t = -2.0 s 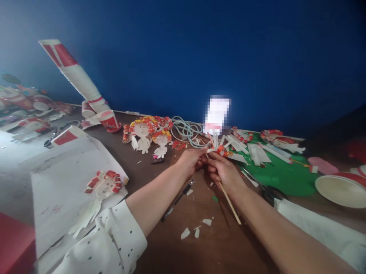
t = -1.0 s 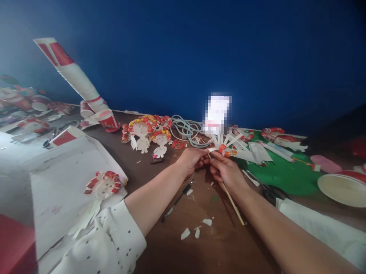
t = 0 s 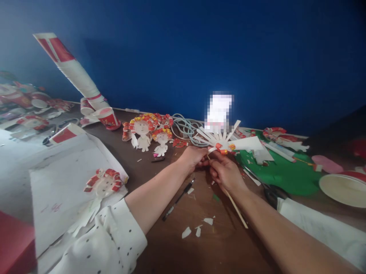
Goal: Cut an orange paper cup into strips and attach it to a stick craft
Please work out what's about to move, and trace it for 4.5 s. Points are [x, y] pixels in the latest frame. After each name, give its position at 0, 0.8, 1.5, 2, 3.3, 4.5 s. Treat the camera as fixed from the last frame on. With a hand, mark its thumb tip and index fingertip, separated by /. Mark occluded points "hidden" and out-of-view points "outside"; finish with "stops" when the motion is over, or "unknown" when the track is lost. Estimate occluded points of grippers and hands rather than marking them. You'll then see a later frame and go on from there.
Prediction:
right hand: [208, 161]/[207, 152] [210, 160]/[209, 149] [209, 159]/[208, 152] [212, 157]/[211, 150] [209, 159]/[209, 156] [207, 159]/[208, 159]

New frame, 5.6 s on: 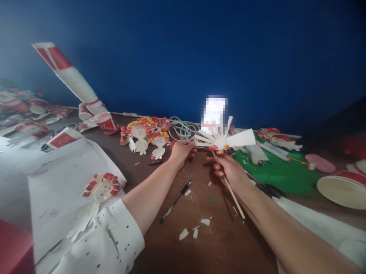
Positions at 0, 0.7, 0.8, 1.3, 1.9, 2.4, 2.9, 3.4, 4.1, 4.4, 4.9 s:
thin wooden stick: [228, 184] [218, 182] [218, 182] [218, 181] [218, 183] [217, 185] [217, 187] [217, 188] [220, 187] stops
orange and white paper cup cut into strips: [221, 142] [223, 142] [224, 143] [226, 142] [226, 146] [227, 148] [226, 148] [225, 148] [227, 148] [230, 147] [230, 147]
left hand: [196, 143]/[195, 145] [199, 148]/[200, 149] [199, 148]/[201, 149] [200, 149]/[202, 149] [205, 149]/[205, 152] [205, 150]/[203, 153] [205, 150]/[202, 153] [205, 152]/[202, 156] [205, 151]/[205, 152] [206, 150]/[207, 152] [208, 149]/[208, 153]
right hand: [213, 157]/[212, 151] [204, 157]/[203, 152] [204, 156]/[202, 150] [206, 157]/[204, 149] [205, 158]/[202, 150] [204, 159]/[201, 150] [203, 160]/[200, 151] [203, 160]/[200, 152] [205, 159]/[203, 151] [208, 159]/[206, 149] [209, 157]/[207, 149]

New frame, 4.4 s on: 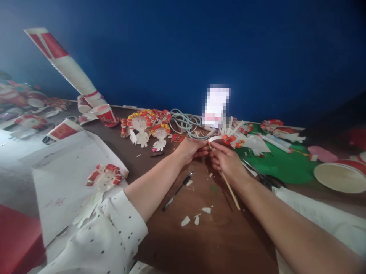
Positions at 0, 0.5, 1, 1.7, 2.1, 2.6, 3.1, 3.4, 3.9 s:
orange and white paper cup cut into strips: [233, 138] [232, 138] [232, 139] [229, 140] [227, 140] stops
right hand: [210, 150]/[208, 141] [211, 149]/[208, 140] [210, 149]/[208, 141] [206, 152]/[202, 146] [205, 152]/[203, 145] [206, 152]/[205, 142] [207, 152]/[205, 144] stops

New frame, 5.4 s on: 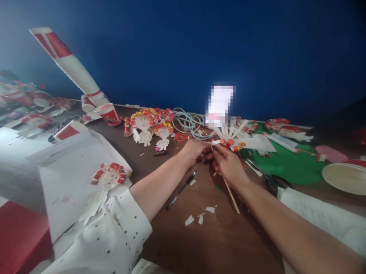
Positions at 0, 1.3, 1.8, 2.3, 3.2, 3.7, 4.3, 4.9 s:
orange and white paper cup cut into strips: [232, 140] [227, 140] [227, 141] [227, 141] [226, 139] [228, 134] [227, 136] [224, 135]
right hand: [211, 151]/[207, 146] [210, 151]/[207, 144] [212, 151]/[208, 144] [212, 150]/[208, 144] [211, 150]/[210, 142] [212, 150]/[210, 143] [211, 151]/[210, 153] [211, 151]/[210, 153]

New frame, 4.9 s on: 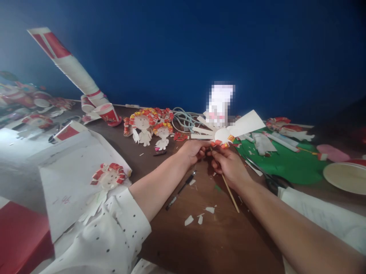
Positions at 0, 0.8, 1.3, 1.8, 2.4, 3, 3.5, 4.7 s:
thin wooden stick: [225, 180] [227, 179] [227, 180] [228, 186] [224, 181] [230, 178] [234, 186] [225, 173]
orange and white paper cup cut into strips: [224, 135] [224, 134] [221, 135] [219, 133] [218, 136] [222, 134] [222, 135] [234, 134]
left hand: [211, 143]/[211, 143] [210, 141]/[212, 143] [213, 142]/[214, 142] [214, 143]/[213, 142] [212, 143]/[210, 144] [204, 135]/[202, 139] [199, 137]/[199, 137] [209, 138]/[209, 139]
right hand: [210, 151]/[209, 153] [212, 150]/[213, 148] [212, 150]/[211, 155] [214, 151]/[210, 150] [209, 151]/[207, 150] [215, 150]/[215, 145] [212, 154]/[213, 152] [211, 146]/[209, 140]

